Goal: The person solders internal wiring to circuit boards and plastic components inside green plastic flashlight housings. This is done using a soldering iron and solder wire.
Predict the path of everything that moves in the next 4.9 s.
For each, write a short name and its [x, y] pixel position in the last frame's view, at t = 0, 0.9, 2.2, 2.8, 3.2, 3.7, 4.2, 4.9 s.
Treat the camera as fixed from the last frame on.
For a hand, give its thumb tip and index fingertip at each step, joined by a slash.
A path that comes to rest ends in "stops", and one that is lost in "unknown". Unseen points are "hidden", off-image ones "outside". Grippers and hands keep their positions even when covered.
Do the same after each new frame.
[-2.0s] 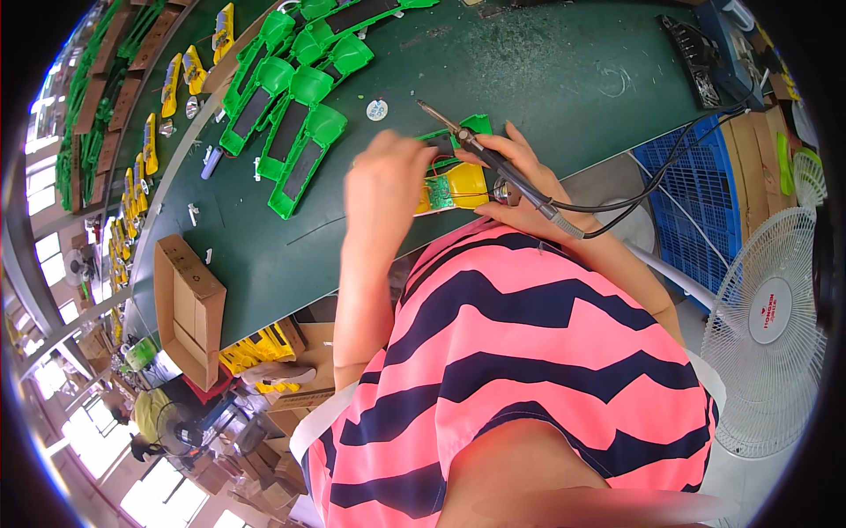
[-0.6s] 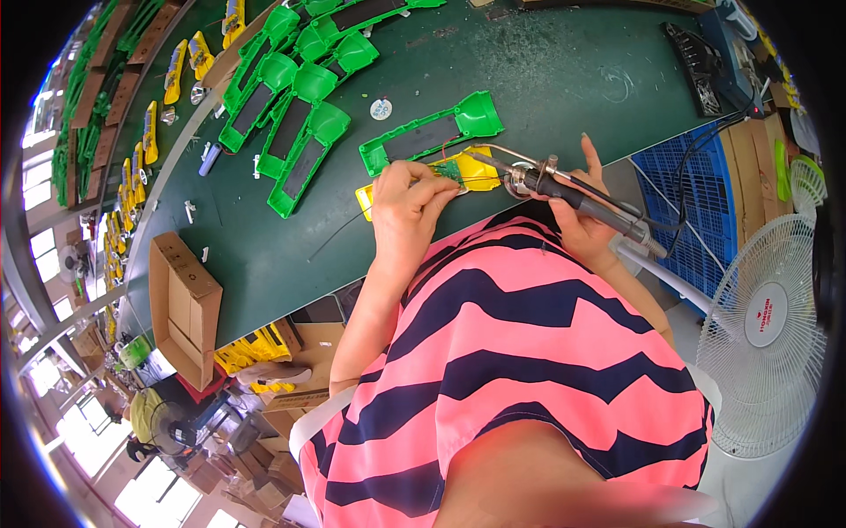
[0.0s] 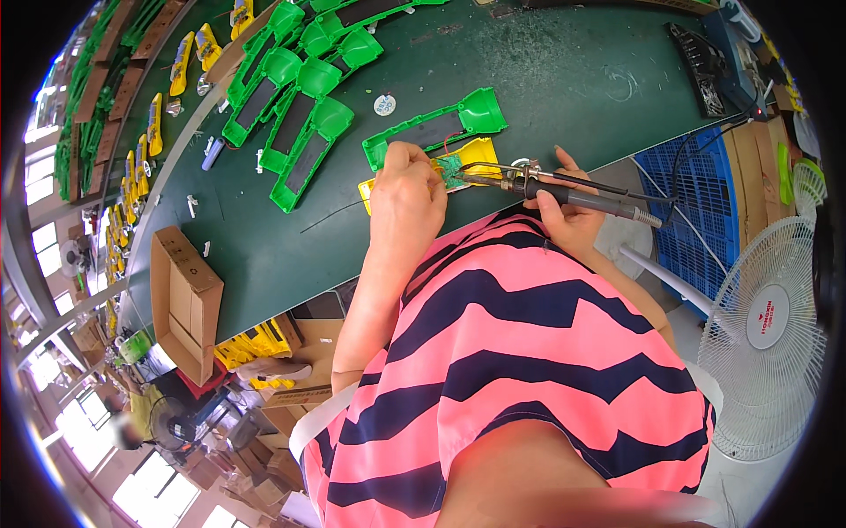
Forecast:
soldering iron: [562, 194] [556, 189] [564, 188] [568, 183] [561, 180] [566, 171] [606, 151] [663, 115]
yellow flashlight housing with circuit board: [431, 176] hidden [430, 175] [427, 171] [426, 169] [426, 168] [427, 167] [432, 142]
green flashlight housing half: [434, 131] [434, 131] [434, 131] [434, 131] [434, 131] [434, 131] [434, 131] [406, 111]
right hand: [536, 196]/[539, 176] [530, 191]/[532, 171] [544, 187]/[546, 170] [545, 184]/[545, 168] [535, 182]/[538, 166] [541, 175]/[543, 156] [599, 150]/[601, 133] [660, 112]/[660, 104]

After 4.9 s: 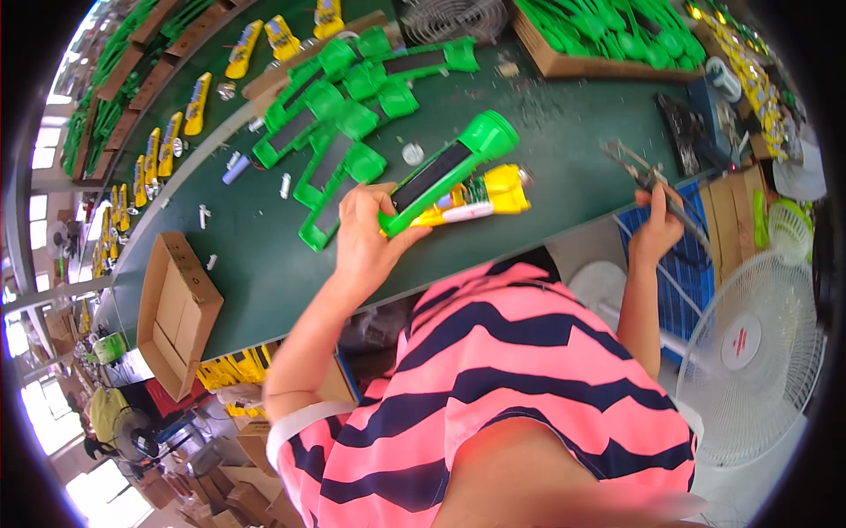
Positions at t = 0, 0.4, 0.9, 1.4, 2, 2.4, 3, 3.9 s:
soldering iron: [657, 191] [661, 189] [675, 184] [580, 119] [590, 178] [587, 203] [537, 203] [522, 188]
yellow flashlight housing with circuit board: [463, 203] outside [318, 11] [318, 11] hidden hidden hidden hidden
green flashlight housing half: [446, 172] outside [301, 7] [301, 7] hidden hidden hidden hidden
yellow flashlight housing with circuit board: [243, 50] [243, 50] [288, 52] [210, 68] [452, 230] stops
green flashlight housing half: [336, 201] [336, 201] [336, 201] [336, 201] [336, 201] [460, 177] [477, 187] [463, 209]
left hand: [415, 225]/[381, 203] [299, 2]/[264, 11] [288, 37]/[269, 35] [201, 45]/[190, 42] [363, 225]/[340, 212] [451, 201]/[451, 193] [426, 200]/[426, 195] [420, 217]/[421, 215]
right hand: [655, 188]/[655, 182] [660, 189]/[658, 183] [671, 181]/[673, 175] [574, 125]/[575, 105] [575, 177]/[577, 158] [568, 201]/[572, 181] [527, 206]/[526, 180] [510, 191]/[503, 189]

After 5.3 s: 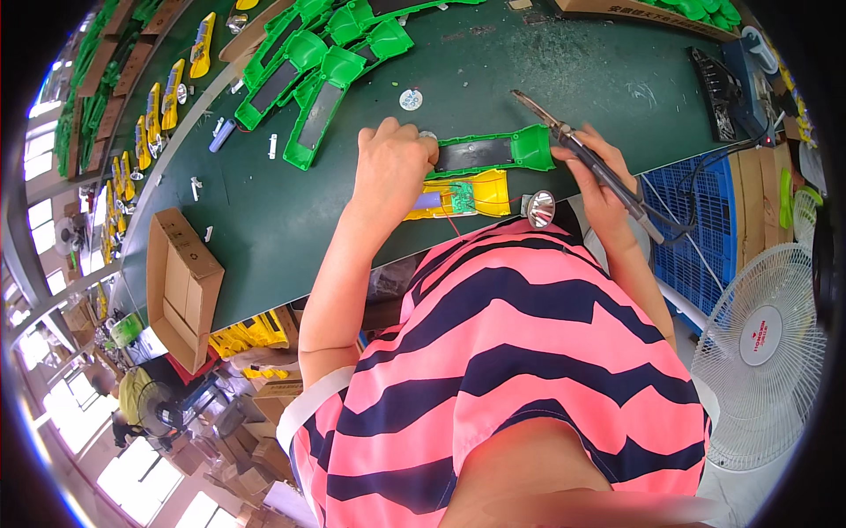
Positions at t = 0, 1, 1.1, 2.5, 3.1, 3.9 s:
soldering iron: [592, 161] [574, 150] [573, 149] [572, 131] [550, 170] [541, 141]
yellow flashlight housing with circuit board: [449, 198] [449, 198] [449, 198] [449, 198] [449, 198] [456, 177]
green flashlight housing half: [478, 153] [484, 152] [484, 151] [476, 153] [469, 146] [458, 137]
left hand: [426, 162]/[427, 164] [476, 191]/[484, 181] [476, 191]/[485, 181] [464, 158]/[466, 158] unknown
right hand: [570, 164]/[576, 135] [546, 171]/[556, 126] [546, 171]/[556, 126] [554, 137]/[551, 129] [528, 197]/[544, 155] [522, 198]/[512, 129]

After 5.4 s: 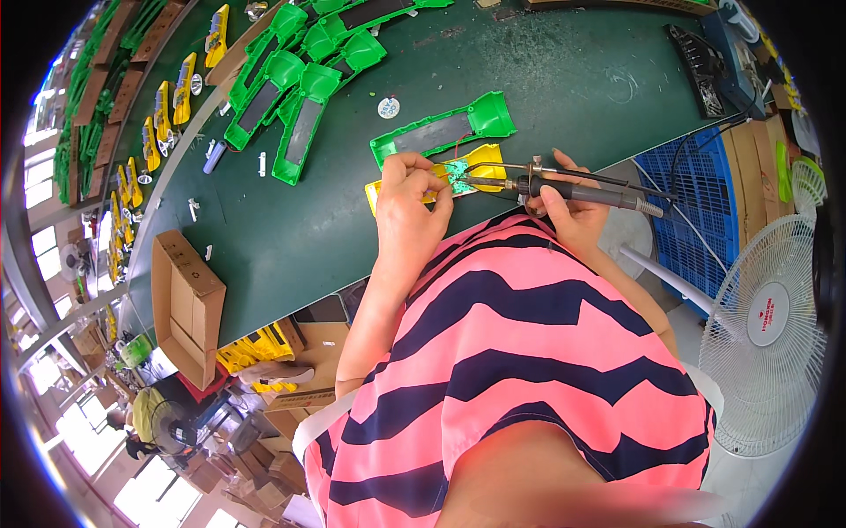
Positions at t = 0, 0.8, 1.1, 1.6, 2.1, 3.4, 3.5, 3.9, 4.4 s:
soldering iron: [566, 191] [579, 187] [580, 187] [582, 187] [579, 192] [572, 199] [572, 199] [569, 198] [607, 167]
left hand: [445, 191]/[441, 188] [441, 188]/[439, 185] [441, 189]/[438, 184] [443, 190]/[438, 181] [430, 224]/[419, 222] [438, 215]/[453, 188] [438, 216]/[454, 188] [438, 214]/[453, 189] [407, 175]/[409, 148]
right hand: [541, 193]/[547, 179] [568, 187]/[569, 167] [565, 190]/[566, 168] [567, 191]/[567, 167] [560, 195]/[563, 174] [544, 201]/[548, 184] unknown

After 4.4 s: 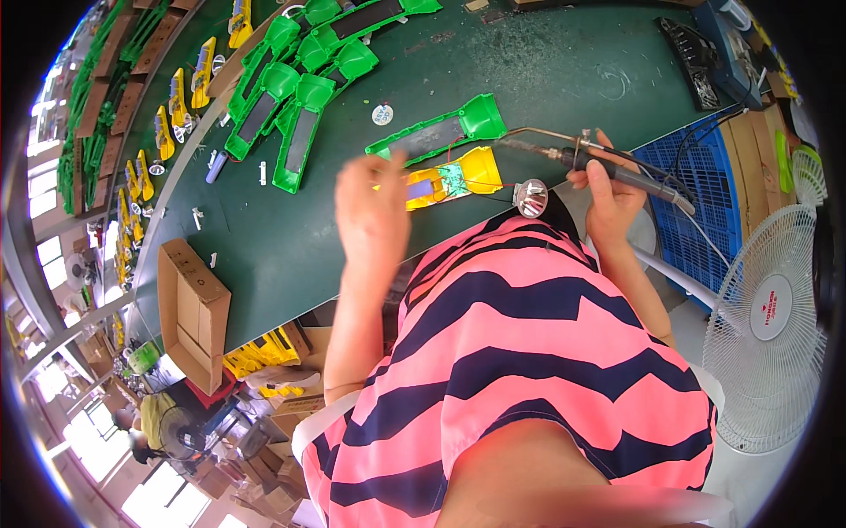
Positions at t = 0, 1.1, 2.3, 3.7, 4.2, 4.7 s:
soldering iron: [601, 166] [673, 125] outside [537, 171] [514, 134] [508, 132]
yellow flashlight housing with circuit board: [438, 182] outside outside hidden hidden hidden
green flashlight housing half: [434, 133] outside outside hidden hidden hidden
yellow flashlight housing with circuit board: [239, 24] [239, 24] [223, 90] [427, 201] stops
left hand: [404, 182]/[405, 156] outside [178, 77]/[173, 87] [386, 161]/[386, 156] [400, 167]/[404, 164] [398, 166]/[404, 164]
right hand: [591, 166]/[592, 145] [668, 122]/[666, 115] outside [517, 179]/[519, 153] [491, 140]/[489, 134] [485, 142]/[483, 136]

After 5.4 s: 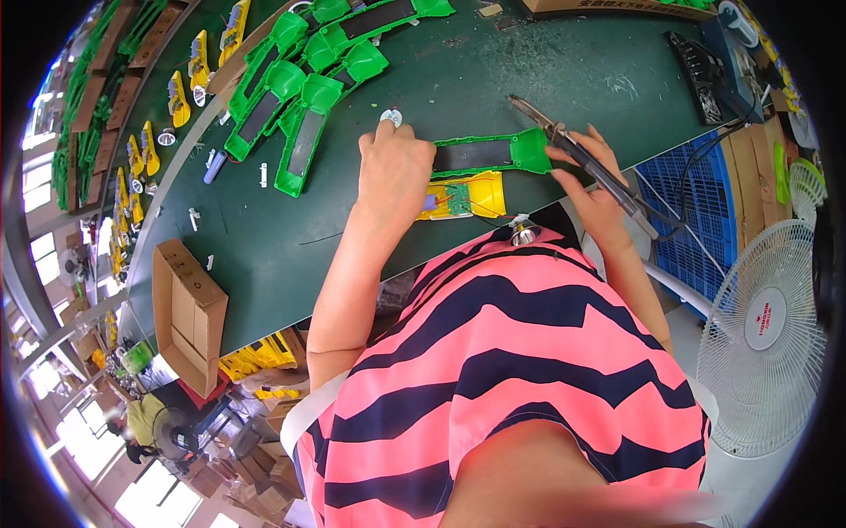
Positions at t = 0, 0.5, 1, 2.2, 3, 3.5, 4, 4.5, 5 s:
soldering iron: [586, 160] [567, 147] [546, 148] [562, 124] [521, 175] [584, 163] [564, 118] [566, 124] [560, 171]
green flashlight housing half: [478, 154] [484, 152] [459, 151] [469, 154] stops
left hand: [417, 162]/[421, 162] [443, 178]/[453, 161] [470, 173]/[478, 164] [457, 162]/[458, 159] stops
right hand: [557, 172]/[567, 140] [543, 172]/[555, 127] [524, 169]/[529, 125] [542, 134]/[540, 127] [499, 220]/[511, 151] [543, 174]/[551, 145] [541, 136]/[536, 120] [542, 138]/[539, 126] [532, 191]/[546, 150]

